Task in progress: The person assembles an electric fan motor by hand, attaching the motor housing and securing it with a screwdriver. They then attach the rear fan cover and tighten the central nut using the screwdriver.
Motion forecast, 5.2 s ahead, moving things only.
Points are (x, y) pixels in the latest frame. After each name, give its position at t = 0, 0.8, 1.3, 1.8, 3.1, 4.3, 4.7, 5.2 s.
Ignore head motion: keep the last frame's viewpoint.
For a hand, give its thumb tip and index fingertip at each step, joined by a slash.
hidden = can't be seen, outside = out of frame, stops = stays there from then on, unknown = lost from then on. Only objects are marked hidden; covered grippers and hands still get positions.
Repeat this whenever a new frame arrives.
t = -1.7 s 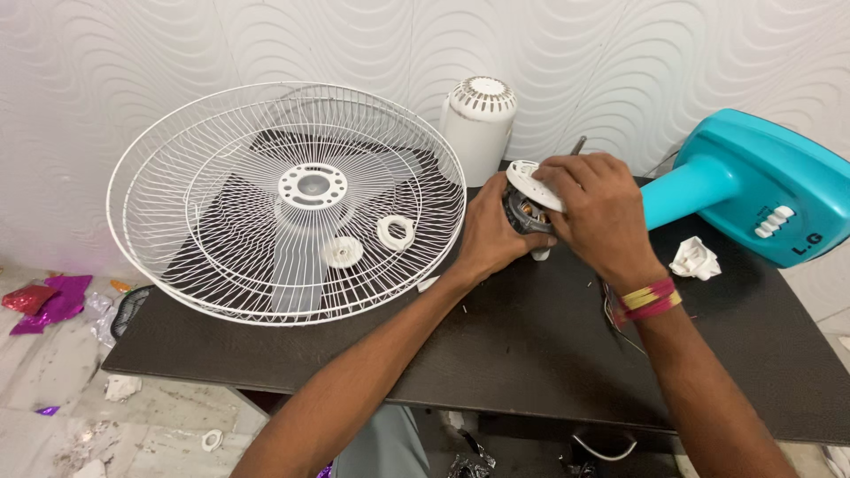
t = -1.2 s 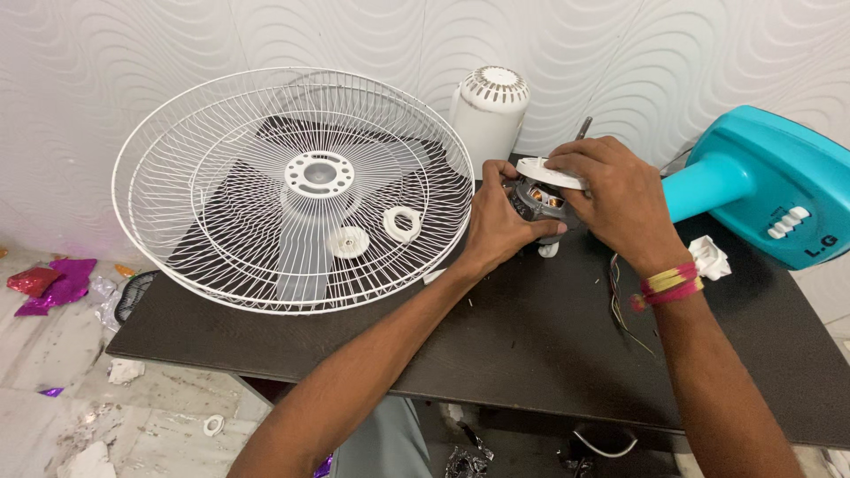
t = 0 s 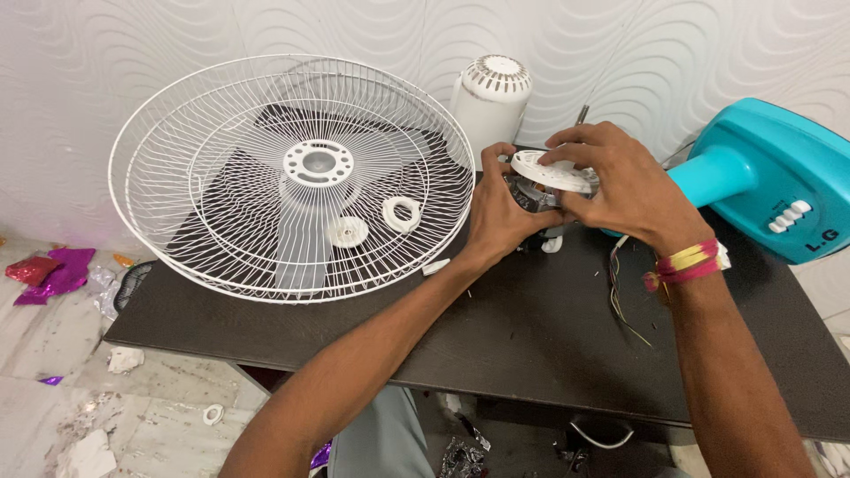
dark metal fan motor: (538, 199) (545, 217) (550, 228) (554, 227) stops
white perforated round motor cover: (554, 171) (564, 191) (577, 199) stops
yellow-handled screwdriver: hidden hidden hidden hidden (713, 235) (607, 124) (620, 124) (614, 130)
left hand: (570, 216)/(512, 146) (573, 235)/(543, 182) (574, 246)/(563, 177) (575, 247)/(563, 180) (582, 253)/(546, 155) (582, 248)/(559, 166) (583, 247)/(551, 163) (584, 245)/(553, 161)
right hand: (566, 193)/(548, 161) (556, 214)/(557, 176) (555, 236)/(569, 185) (560, 237)/(566, 191) (718, 232)/(735, 223) (618, 116)/(621, 66) (633, 115)/(645, 60) (628, 122)/(636, 71)

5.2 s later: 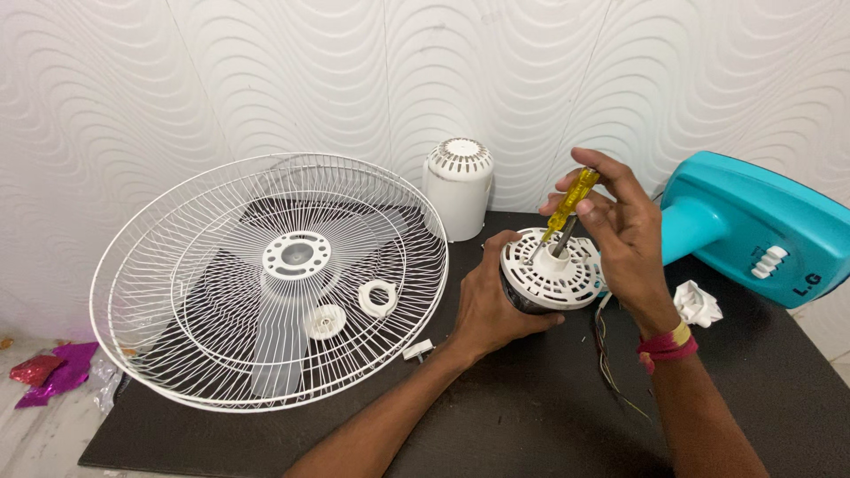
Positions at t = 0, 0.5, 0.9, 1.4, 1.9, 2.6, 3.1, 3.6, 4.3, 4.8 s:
yellow-handled screwdriver: (566, 208) (572, 209) (574, 208) (562, 212) (570, 220) (559, 218) (552, 209) (562, 217) (562, 226) (569, 221)
right hand: (577, 201)/(577, 153) (585, 198)/(587, 152) (589, 197)/(591, 151) (565, 213)/(576, 161) (581, 198)/(591, 168) (550, 210)/(562, 164) (545, 215)/(567, 155) (562, 207)/(570, 167) (563, 211)/(568, 177) (575, 209)/(578, 167)

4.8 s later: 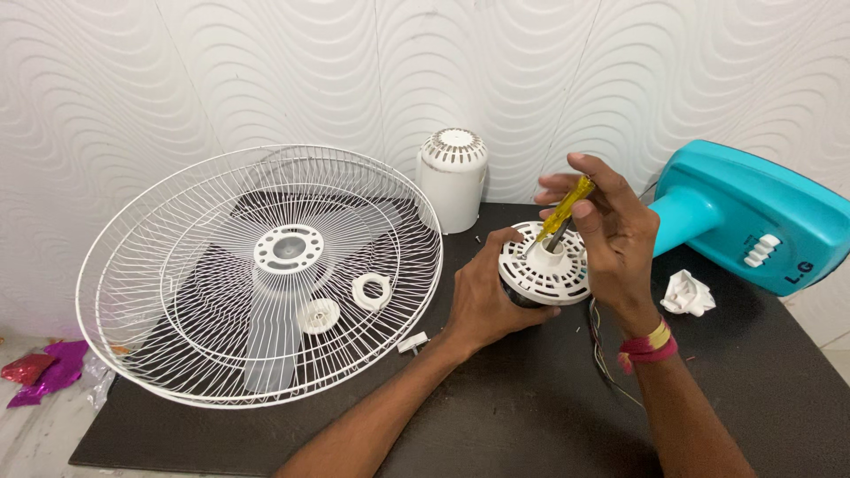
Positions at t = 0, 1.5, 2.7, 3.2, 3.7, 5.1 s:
right hand: (570, 198)/(572, 156) (533, 216)/(559, 165) (531, 212)/(565, 160) (537, 214)/(568, 162) (543, 205)/(565, 162) (559, 196)/(563, 153)

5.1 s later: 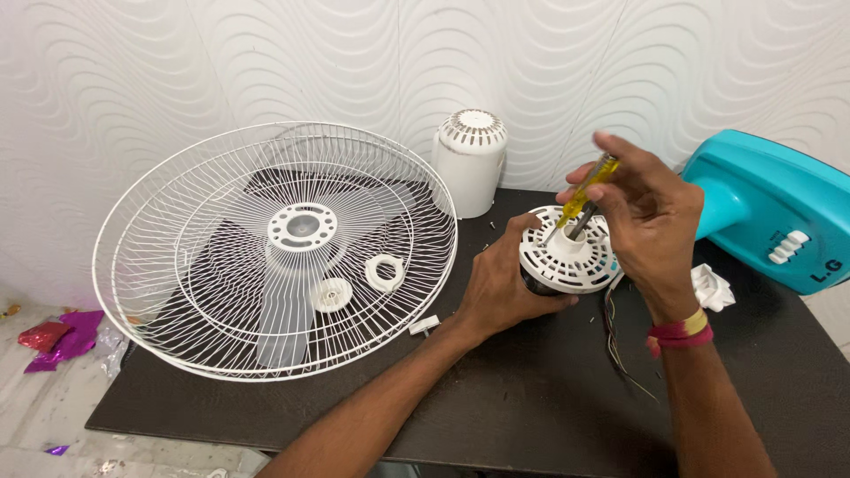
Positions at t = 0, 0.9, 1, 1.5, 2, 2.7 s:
white perforated round motor cover: (570, 251) (557, 239) (562, 241) (565, 247) (559, 244) (563, 230)
yellow-handled screwdriver: (582, 197) (577, 204) (610, 196) (623, 225) (619, 238) (622, 229)
left hand: (574, 299)/(541, 219) (569, 292)/(528, 222) (569, 294)/(533, 222) (572, 301)/(535, 223) (562, 301)/(525, 203) (540, 246)/(524, 199)
right hand: (588, 184)/(594, 138) (580, 191)/(599, 160) (630, 168)/(647, 138) (595, 220)/(602, 241) (587, 244)/(607, 260) (595, 230)/(597, 249)

